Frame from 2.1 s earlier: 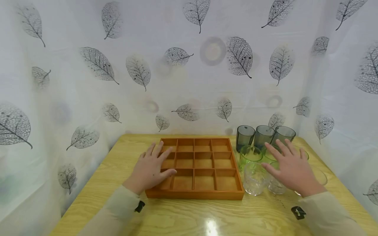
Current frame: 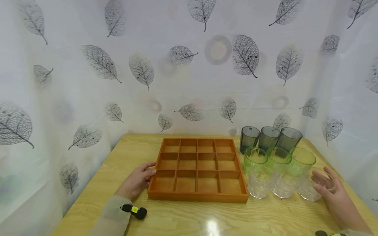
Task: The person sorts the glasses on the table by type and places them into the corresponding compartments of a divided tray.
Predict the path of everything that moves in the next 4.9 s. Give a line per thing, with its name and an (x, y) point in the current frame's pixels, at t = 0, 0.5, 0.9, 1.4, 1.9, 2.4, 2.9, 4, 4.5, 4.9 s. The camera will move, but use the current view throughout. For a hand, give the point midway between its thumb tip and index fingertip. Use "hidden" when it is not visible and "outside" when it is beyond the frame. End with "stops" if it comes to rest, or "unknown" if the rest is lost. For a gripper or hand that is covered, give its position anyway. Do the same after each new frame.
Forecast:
clear glass: (313, 184) (314, 184) (313, 184) (314, 184) (318, 181) (325, 173) (315, 158) (270, 140) (245, 130) (231, 125)
right hand: (320, 175) (315, 177) (313, 178) (316, 177) (320, 174) (328, 166) (320, 152) (272, 133) (247, 122) (232, 118)

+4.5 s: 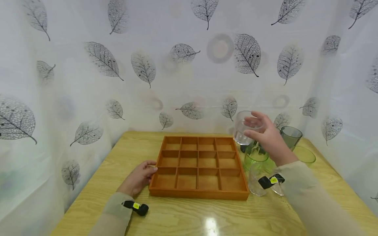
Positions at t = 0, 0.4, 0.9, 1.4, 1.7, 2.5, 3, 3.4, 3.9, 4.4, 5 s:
clear glass: (246, 128) (232, 124) (215, 123) (200, 126) (194, 131) (191, 140) stops
right hand: (248, 121) (233, 116) (216, 115) (199, 118) (195, 123) (191, 136) (191, 138) (192, 137) (193, 134) (197, 124) (216, 118)

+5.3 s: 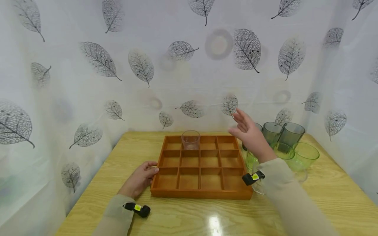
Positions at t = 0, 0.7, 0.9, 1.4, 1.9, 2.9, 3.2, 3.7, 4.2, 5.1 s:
clear glass: (291, 177) (291, 177) (291, 177) (291, 177) (291, 177) (291, 177) (291, 177) (293, 176) (300, 171) (289, 150)
right hand: (233, 118) (274, 135) (287, 142) (300, 157) (300, 166) (290, 171) (290, 172) (293, 169) (300, 165) (289, 143)

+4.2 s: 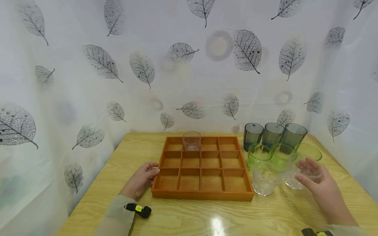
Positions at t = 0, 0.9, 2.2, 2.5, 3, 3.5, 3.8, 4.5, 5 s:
clear glass: (300, 172) (289, 150) (242, 126) (230, 126) (216, 128) (211, 133) (211, 136) (210, 140) (210, 141)
right hand: (302, 166) (290, 144) (243, 118) (230, 117) (217, 121) (213, 126) (213, 129) (210, 136) (211, 136)

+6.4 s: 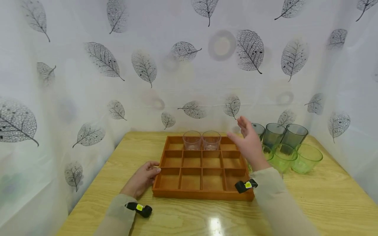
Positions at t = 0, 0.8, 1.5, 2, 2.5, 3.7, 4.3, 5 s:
clear glass: (272, 178) (272, 178) (272, 178) (270, 178) (271, 178) (271, 168) (262, 153) (246, 139)
right hand: (234, 123) (270, 149) (273, 170) (269, 173) (269, 173) (271, 163) (262, 148) (247, 132)

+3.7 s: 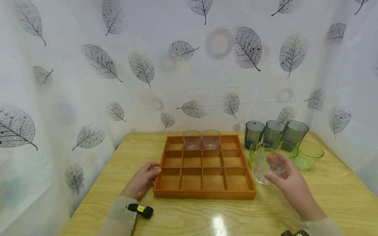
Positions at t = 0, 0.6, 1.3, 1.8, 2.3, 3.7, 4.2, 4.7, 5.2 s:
clear glass: (269, 167) (260, 152) (244, 138) (235, 132) (231, 134) (230, 139) stops
right hand: (271, 161) (262, 146) (247, 130) (237, 124) (234, 127) (232, 133) (232, 129) (236, 125) (249, 123)

